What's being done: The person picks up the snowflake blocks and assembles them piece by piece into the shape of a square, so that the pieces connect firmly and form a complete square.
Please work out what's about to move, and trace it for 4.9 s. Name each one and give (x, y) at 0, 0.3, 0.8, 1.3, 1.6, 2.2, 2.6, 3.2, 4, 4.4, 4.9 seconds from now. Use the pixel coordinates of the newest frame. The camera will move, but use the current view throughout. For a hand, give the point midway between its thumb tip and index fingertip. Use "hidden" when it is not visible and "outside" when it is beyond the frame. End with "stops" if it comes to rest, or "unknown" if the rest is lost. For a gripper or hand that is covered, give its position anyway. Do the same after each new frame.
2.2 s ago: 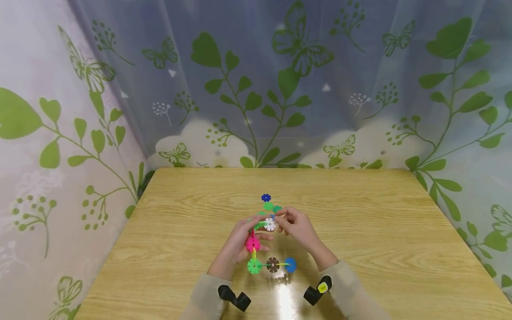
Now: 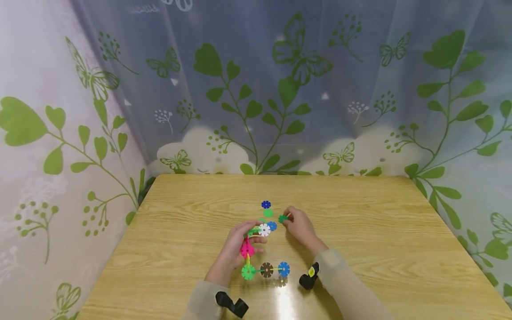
teal snowflake block: (282, 219) (282, 221) (281, 222) (276, 224) (275, 225) (275, 225) (275, 223) (274, 226) (269, 227) (263, 225) (262, 224)
left hand: (259, 219) (259, 219) (258, 218) (258, 217) (259, 218) (260, 217) (260, 217) (263, 219) (267, 227) (260, 224) (258, 223)
right hand: (282, 215) (283, 217) (283, 219) (278, 223) (276, 223) (275, 224) (275, 222) (274, 223) (269, 224) (272, 218) (272, 219)

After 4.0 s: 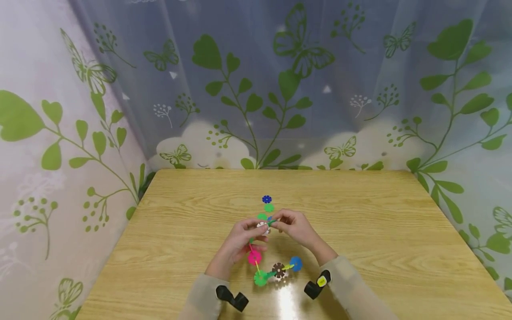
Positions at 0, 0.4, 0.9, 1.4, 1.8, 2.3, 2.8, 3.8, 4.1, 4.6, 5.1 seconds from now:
right hand: (270, 220) (273, 214) (272, 214) (273, 217) (276, 218) (278, 208) (275, 210) (270, 213) (270, 210) stops

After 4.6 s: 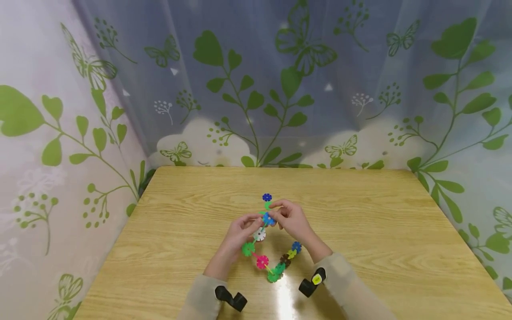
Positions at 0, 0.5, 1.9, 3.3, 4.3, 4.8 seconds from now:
teal snowflake block: (265, 225) hidden (253, 224) stops
light blue snowflake block: (269, 219) (266, 219) (255, 214) stops

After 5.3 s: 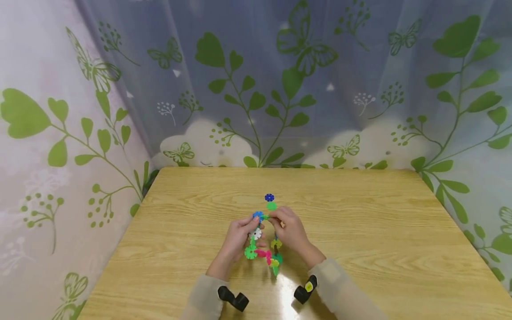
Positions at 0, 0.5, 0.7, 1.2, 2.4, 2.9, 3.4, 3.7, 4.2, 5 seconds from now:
multicolored snowflake block assembly: (264, 247) (255, 248) (254, 248) (253, 248) (259, 230) (260, 231) (260, 230) stops
light blue snowflake block: (258, 217) (255, 213) (253, 213) (250, 212) (242, 207) (241, 207) (244, 206) (245, 205) (248, 204) (249, 203)
green snowflake block: (266, 218) (263, 215) (262, 214) (258, 214) (251, 207) (250, 207) (253, 206) (254, 207) (257, 206) (257, 204)
left hand: (262, 215) (256, 209) (255, 209) (252, 209) (245, 204) (244, 203) (246, 203) (247, 203) stops
right hand: (268, 216) (274, 229) (270, 246) (263, 246) (282, 226) (280, 227) (278, 227) (276, 228) (272, 228) (269, 228)

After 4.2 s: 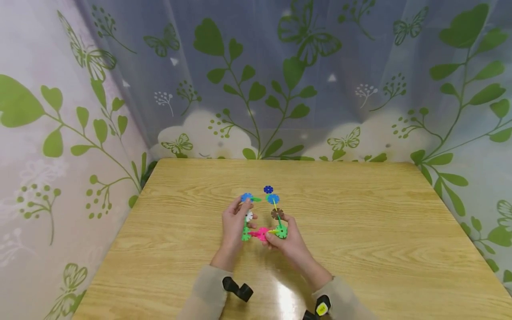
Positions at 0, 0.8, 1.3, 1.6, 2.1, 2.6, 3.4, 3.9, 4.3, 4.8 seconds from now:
right hand: (271, 220) (268, 220) (269, 219) (269, 219) (271, 219) (272, 220) (287, 207) (278, 199) (272, 195) (271, 197)

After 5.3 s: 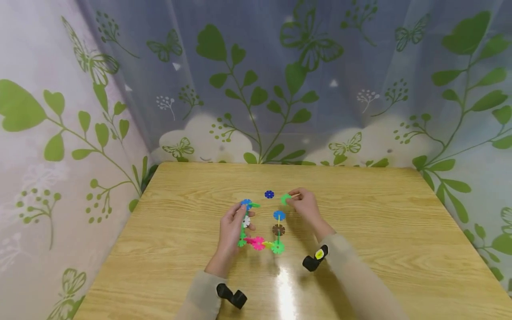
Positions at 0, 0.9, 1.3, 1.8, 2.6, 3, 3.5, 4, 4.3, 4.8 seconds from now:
multicolored snowflake block assembly: (260, 230) (265, 230) (267, 230) (268, 230) (266, 235) (268, 235) (268, 238) (265, 238) stops
green snowflake block: (256, 205) (261, 206) (262, 206) (263, 207) (260, 211) (261, 212) (261, 214) stops
light green snowflake block: (286, 199) (272, 206) (270, 208) (272, 209) (269, 211) (270, 212) (269, 215) stops
left hand: (246, 201) (250, 199) (252, 199) (253, 200) (256, 203) stops
right hand: (286, 195) (273, 203) (271, 203) (272, 204) (269, 207) (270, 207) (269, 209) (271, 204) (273, 199) (275, 189)

